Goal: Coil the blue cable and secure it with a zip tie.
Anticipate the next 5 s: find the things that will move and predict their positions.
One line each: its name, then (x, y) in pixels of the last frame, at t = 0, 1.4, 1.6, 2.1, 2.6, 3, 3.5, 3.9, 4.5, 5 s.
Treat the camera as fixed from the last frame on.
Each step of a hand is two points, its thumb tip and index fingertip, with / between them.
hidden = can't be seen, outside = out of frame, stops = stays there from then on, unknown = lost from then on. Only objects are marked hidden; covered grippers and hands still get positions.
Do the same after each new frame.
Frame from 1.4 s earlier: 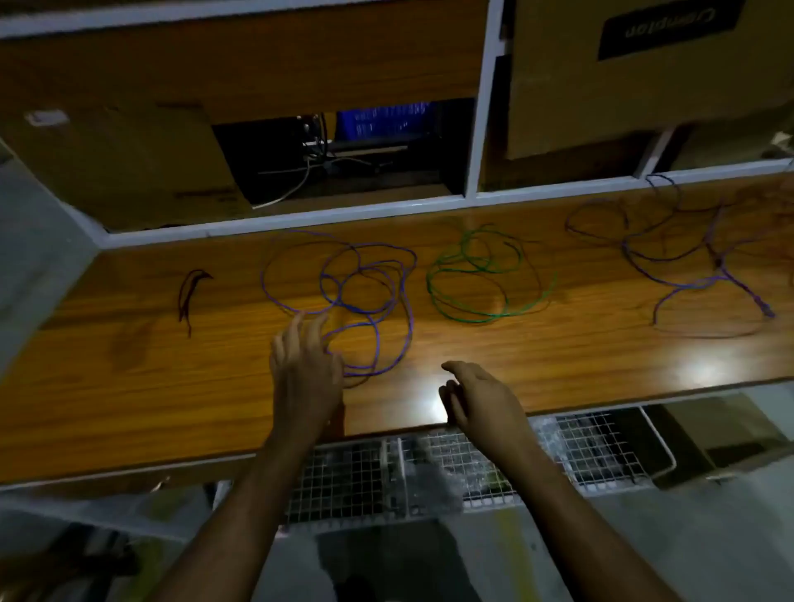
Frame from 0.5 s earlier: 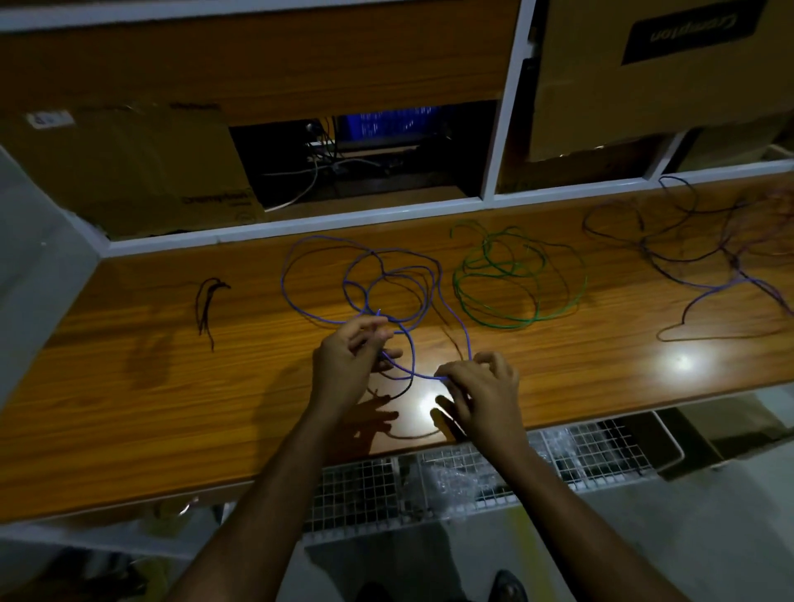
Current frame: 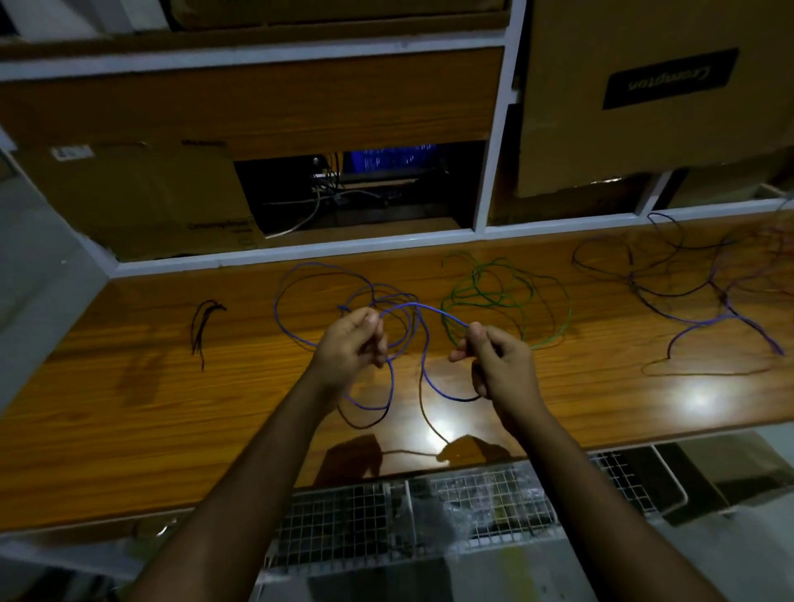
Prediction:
blue cable: (387, 325) (382, 366) (385, 360) (389, 345) (416, 333) (430, 322) (435, 309) (435, 295) (443, 307) (437, 313)
left hand: (374, 316)/(377, 334) (402, 249)/(419, 256) (400, 240)/(412, 258) (368, 247)/(378, 255) (409, 261)/(412, 263) (397, 248)/(400, 258) (381, 219)/(379, 238) (360, 195)/(365, 210) (408, 223)/(420, 237) (408, 225)/(417, 241)
right hand: (473, 325)/(461, 348) (422, 267)/(422, 255) (412, 298)/(417, 286) (453, 331)/(447, 313) (490, 234)/(489, 250) (486, 243)/(484, 252) (468, 280)/(466, 285) (471, 330)/(474, 325) (431, 226)/(442, 218) (419, 238)/(449, 221)

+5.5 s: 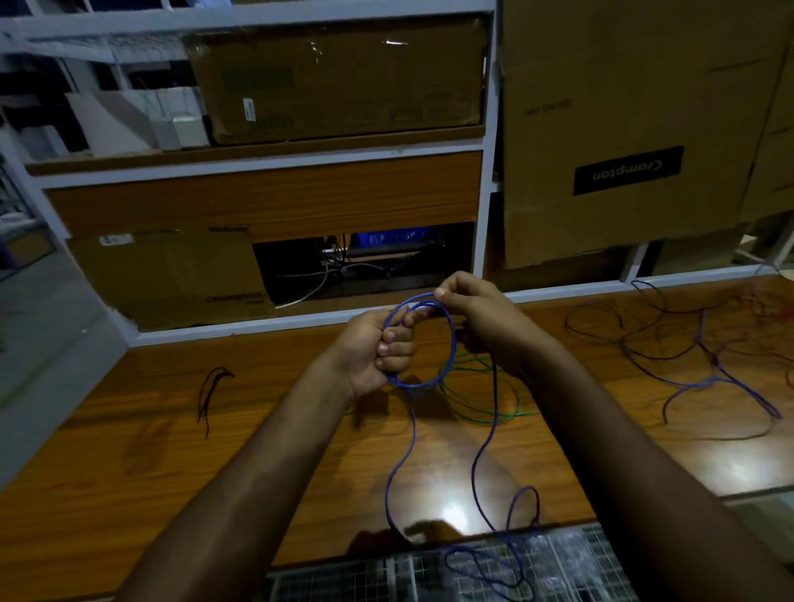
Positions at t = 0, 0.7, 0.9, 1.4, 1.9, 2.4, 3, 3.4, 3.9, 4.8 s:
blue cable: (429, 385) (428, 380) (431, 377) (433, 373) (426, 351) (442, 383) (433, 373) (435, 374) (428, 366) (421, 353)
left hand: (408, 312)/(409, 321) (384, 301)/(386, 316) (390, 299)/(391, 316) (384, 303)/(391, 318) (364, 288)/(374, 300) (384, 293)/(394, 307) (386, 294)/(396, 311) (393, 307)/(397, 326) (370, 287)/(365, 304) (365, 288)/(372, 308)
right hand: (436, 289)/(439, 302) (441, 307)/(436, 332) (432, 307)/(427, 318) (444, 308)/(442, 330) (456, 413)/(460, 409) (434, 341)/(393, 331) (398, 319)/(427, 304) (448, 297)/(443, 303) (472, 381)/(453, 355) (444, 341)/(431, 340)

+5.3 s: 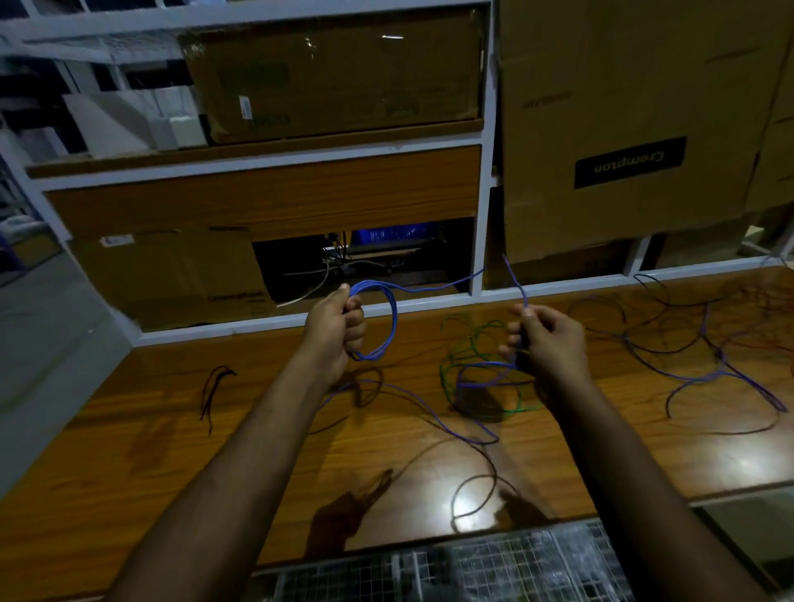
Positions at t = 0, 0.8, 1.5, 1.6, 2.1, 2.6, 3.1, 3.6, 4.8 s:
blue cable: (403, 348) (411, 331) (424, 357) (423, 344) (429, 359) (430, 378) (420, 343) (420, 330) (407, 348)
left hand: (345, 286)/(351, 306) (345, 267)/(349, 285) (393, 285)/(398, 309) (386, 280)/(391, 304) (379, 288)/(377, 308) (388, 292)/(389, 316) (352, 270)/(350, 288) (378, 281)/(380, 301) (371, 287)/(357, 312)
right hand: (526, 313)/(512, 310) (498, 413)/(489, 404) (386, 371)/(396, 409) (400, 342)/(406, 375) (460, 297)/(509, 218) (428, 280)/(438, 314) (461, 405)/(454, 392) (423, 376)/(382, 374) (480, 344)/(456, 332)

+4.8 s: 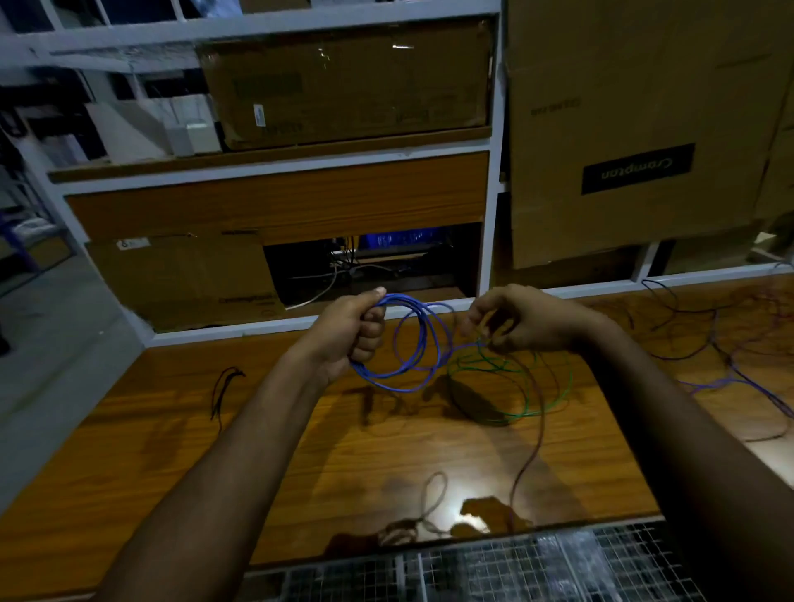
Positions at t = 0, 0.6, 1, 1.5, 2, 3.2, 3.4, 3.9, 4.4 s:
blue cable: (416, 350) (402, 341) (408, 339) (409, 347) (402, 345) (395, 330) (397, 328) (392, 320) (403, 334)
left hand: (381, 290)/(367, 313) (371, 284)/(361, 312) (374, 289)/(369, 313) (382, 293)/(368, 316) (377, 293)/(366, 318) (358, 277)/(346, 301) (357, 273)/(343, 297) (328, 275)/(319, 298) (344, 290)/(340, 312)
right hand: (488, 347)/(464, 334) (425, 330)/(424, 335) (441, 308)/(433, 322) (436, 289)/(444, 292) (421, 282)/(426, 294) (417, 339)/(395, 332) (404, 378)/(394, 367) (481, 344)/(474, 346) (441, 349)/(436, 349)

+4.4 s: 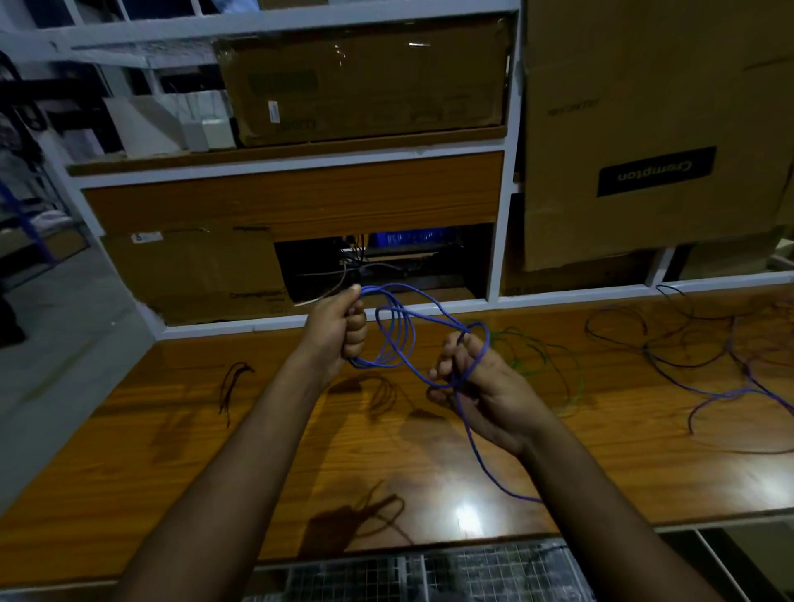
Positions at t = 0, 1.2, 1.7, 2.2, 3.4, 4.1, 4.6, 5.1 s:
blue cable: (414, 335) (382, 320) (395, 325) (411, 342) (399, 353) (398, 352) (377, 325) (400, 348)
left hand: (355, 289)/(351, 311) (316, 283)/(312, 305) (329, 288)/(328, 309) (350, 308)/(346, 330) (357, 306)/(354, 332) (357, 306)/(346, 333) (318, 285)/(319, 308) (364, 298)/(366, 329)
right hand: (453, 352)/(447, 352) (613, 347)/(597, 350) (479, 395)/(486, 400) (455, 358)/(449, 362) (451, 332)/(430, 337) (443, 352)/(442, 354) (429, 457)/(408, 450) (422, 427)/(409, 434)

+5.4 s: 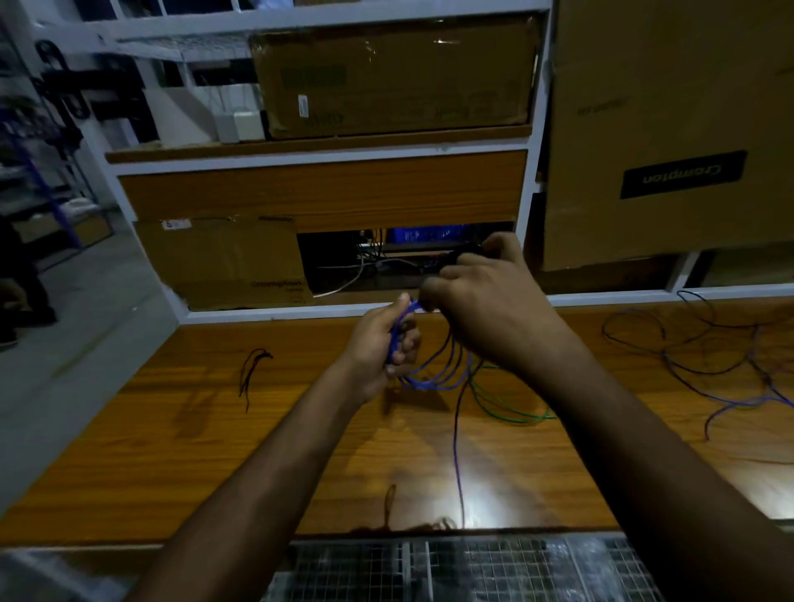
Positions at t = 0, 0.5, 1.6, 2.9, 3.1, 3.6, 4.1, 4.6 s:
blue cable: (429, 360) (431, 354) (422, 345) (415, 327) (420, 333) (427, 347) (428, 338) (407, 311)
left hand: (406, 295)/(407, 326) (406, 293)/(394, 323) (383, 288)/(377, 313) (378, 279)/(381, 306) (398, 290)/(399, 317) (409, 291)/(411, 321) (399, 290)/(393, 314) (369, 270)/(369, 294)
right hand: (438, 301)/(418, 295) (452, 309)/(455, 323) (483, 351)/(478, 338) (442, 403)/(410, 403) (427, 336)/(405, 324) (425, 297)/(428, 319) (456, 307)/(442, 330) (445, 409)/(443, 423)

